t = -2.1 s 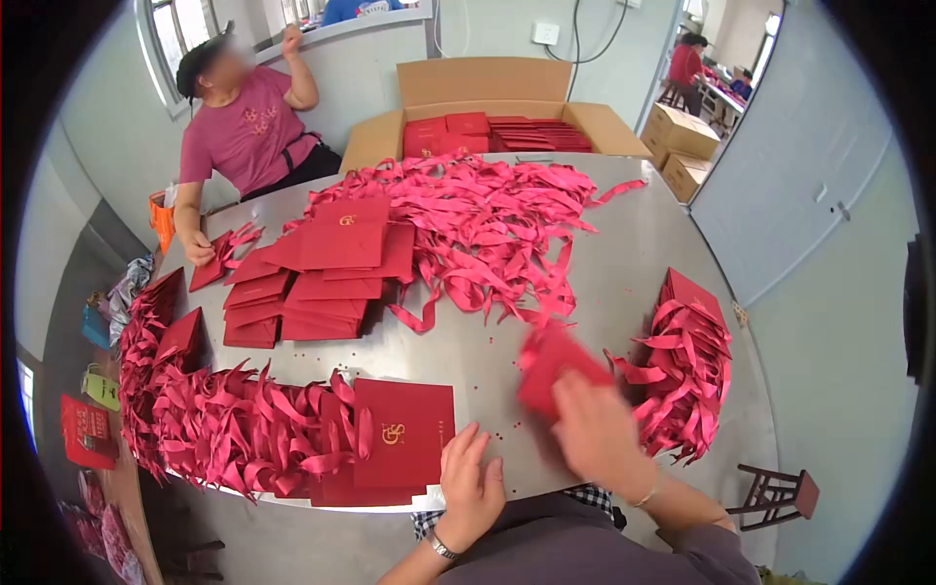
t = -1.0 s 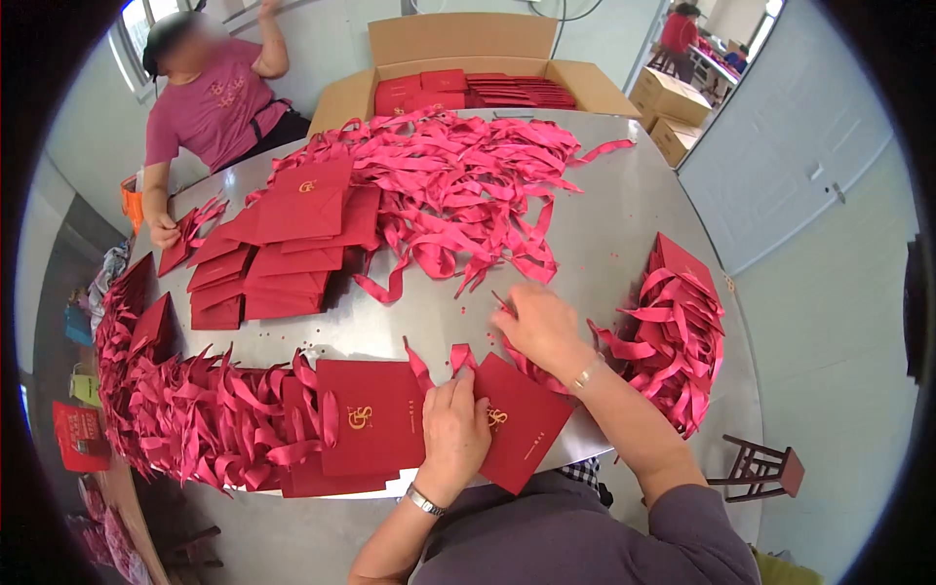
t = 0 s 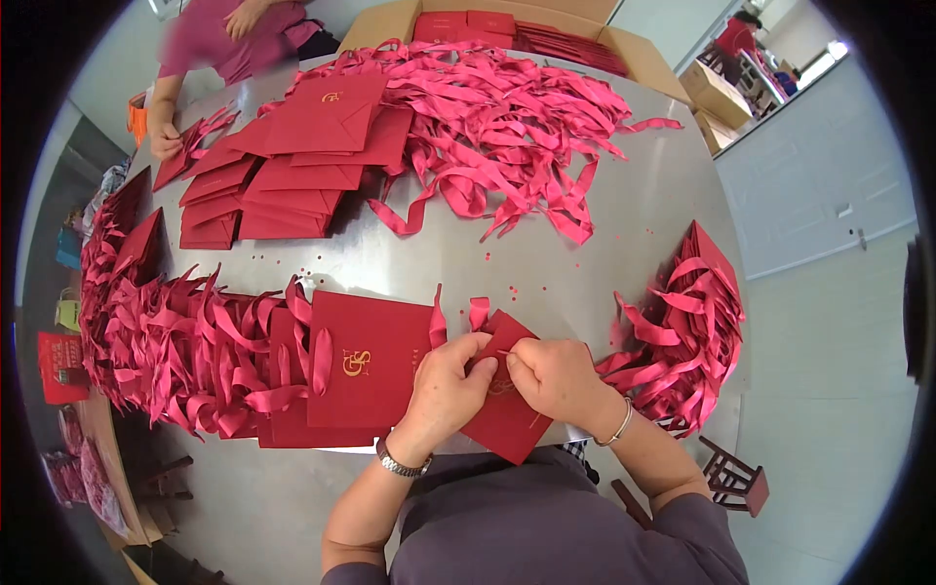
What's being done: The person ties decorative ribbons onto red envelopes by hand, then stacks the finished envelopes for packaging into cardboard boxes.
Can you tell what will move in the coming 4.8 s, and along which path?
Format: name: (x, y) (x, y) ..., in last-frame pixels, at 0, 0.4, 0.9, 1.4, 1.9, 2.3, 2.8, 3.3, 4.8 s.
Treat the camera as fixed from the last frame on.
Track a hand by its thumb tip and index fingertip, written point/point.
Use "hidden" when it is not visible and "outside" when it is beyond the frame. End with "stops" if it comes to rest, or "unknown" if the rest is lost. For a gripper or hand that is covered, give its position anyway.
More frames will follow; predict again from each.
red paper gift bag with gold logo and pink ribbons: (506, 389) (517, 403) (513, 419) (521, 422) (524, 419) (528, 407) (526, 392) (538, 398) (534, 430)
left hand: (492, 363)/(492, 341) (495, 370)/(500, 361) (508, 382)/(521, 372) (460, 362)/(464, 354) (468, 399)/(472, 377) (496, 415)/(491, 401) (484, 400)/(490, 377) (488, 391)/(506, 363) (544, 410)/(552, 388)
right hand: (510, 360)/(523, 365) (506, 370)/(521, 374) (519, 399)/(536, 391) (520, 397)/(535, 386) (524, 390)/(538, 385) (525, 386)/(531, 375) (554, 404)/(562, 390) (597, 410)/(592, 396) (488, 466)/(481, 417)

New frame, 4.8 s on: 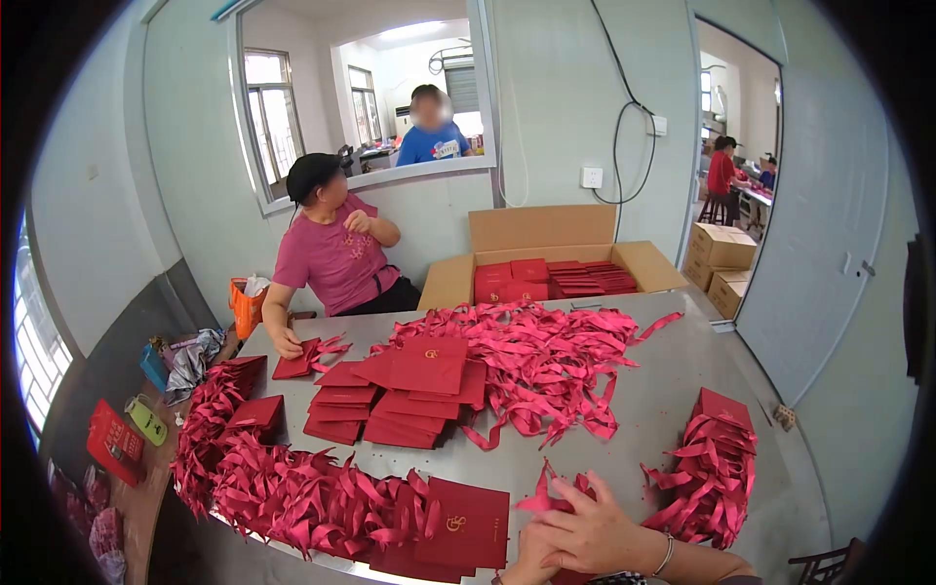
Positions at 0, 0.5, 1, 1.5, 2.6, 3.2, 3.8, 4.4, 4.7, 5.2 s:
red paper gift bag with gold logo and pink ribbons: (576, 544) (581, 523) (586, 545) (583, 536) (579, 529) (579, 526) (576, 520) (574, 532) stops
left hand: (581, 531)/(584, 516) (568, 526)/(576, 519) (575, 543)/(583, 536) (551, 541)/(545, 520) (549, 530)/(548, 520) (545, 542)/(546, 530) (542, 537)/(540, 529) stops
right hand: (544, 562)/(538, 529) (554, 520)/(555, 513) (549, 524)/(546, 519) (566, 546)/(568, 538) (573, 524)/(574, 520) (555, 534)/(562, 531) stops

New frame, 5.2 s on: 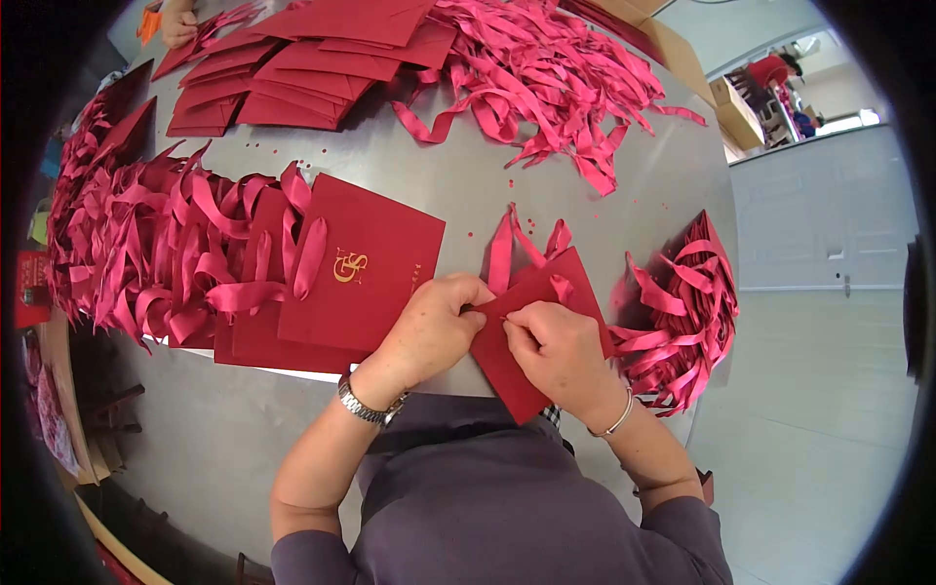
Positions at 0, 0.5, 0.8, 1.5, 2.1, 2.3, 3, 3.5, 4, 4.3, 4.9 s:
red paper gift bag with gold logo and pink ribbons: (540, 332) (535, 324) (535, 321) (558, 352) (556, 333) (562, 345) (559, 337) (557, 330) stops
left hand: (479, 319)/(491, 307) (475, 314)/(490, 299) (481, 312)/(492, 295) (517, 327)/(522, 307) (512, 320)/(517, 297) (511, 316)/(515, 301) (505, 315)/(500, 301) (498, 322)/(502, 304) (498, 320)/(504, 301) (497, 320)/(499, 301) (487, 314)/(498, 304)
right hand: (512, 324)/(519, 322) (504, 313)/(514, 316) (508, 308)/(513, 299) (554, 305)/(558, 298) (529, 314)/(537, 313) (532, 312)/(537, 312) (521, 323)/(527, 318) (508, 326)/(518, 329) (508, 321)/(516, 318) (512, 325)/(515, 320) (515, 320)/(522, 311)

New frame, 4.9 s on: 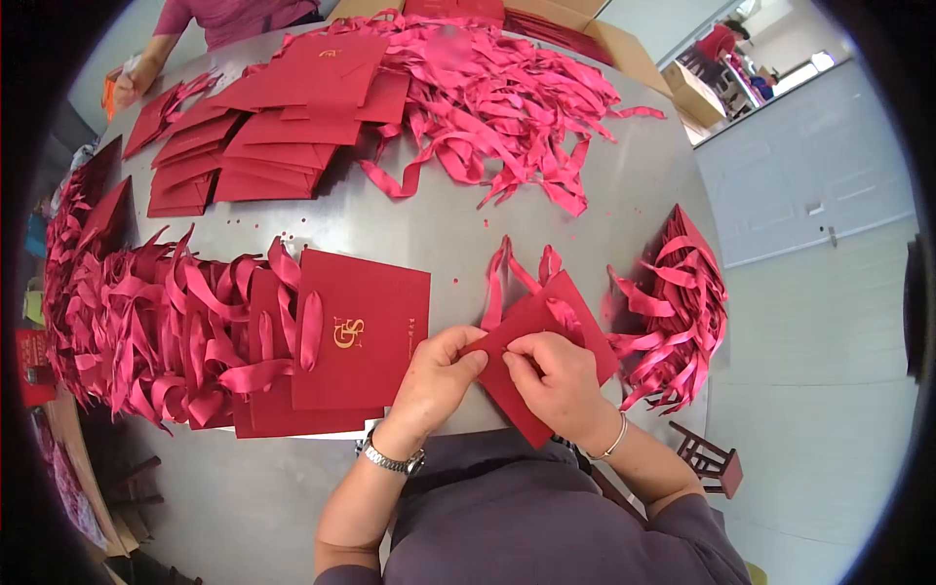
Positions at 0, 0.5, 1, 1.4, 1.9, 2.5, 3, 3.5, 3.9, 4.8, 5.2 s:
red paper gift bag with gold logo and pink ribbons: (544, 355) (535, 356) (541, 348) (553, 351) (549, 348) (556, 348) (574, 357) (578, 377) (563, 372) (561, 369) (555, 368)
left hand: (483, 353)/(492, 342) (484, 358)/(493, 336) (483, 356)/(494, 331) (486, 359)/(494, 335) (490, 359)/(495, 335) (498, 361)/(503, 343) (521, 377)/(527, 373) (473, 309)/(474, 304) (471, 282)/(474, 276) (546, 295)/(548, 287) (531, 259)/(543, 258)
right hand: (510, 356)/(515, 347) (504, 349)/(511, 347) (503, 349)/(509, 345) (506, 342)/(513, 343) (503, 345)/(509, 341) (504, 363)/(510, 341) (527, 394)/(540, 377) (558, 395)/(553, 366) (557, 410)/(581, 368) stops

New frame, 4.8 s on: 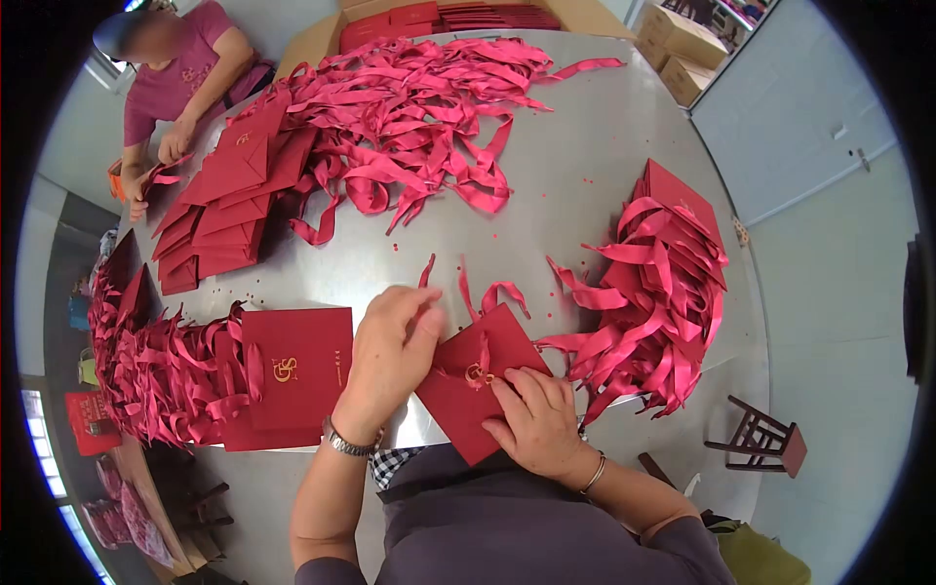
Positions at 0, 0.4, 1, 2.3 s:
red paper gift bag with gold logo and pink ribbons: (487, 383) (481, 382) (483, 387) (433, 399)
left hand: (431, 313)/(437, 304) (436, 274)/(449, 269) (419, 386)/(403, 370) (395, 447)/(383, 413)
right hand: (490, 426)/(498, 382) (489, 425)/(498, 382) (489, 426)/(497, 387) (467, 394)/(478, 357)

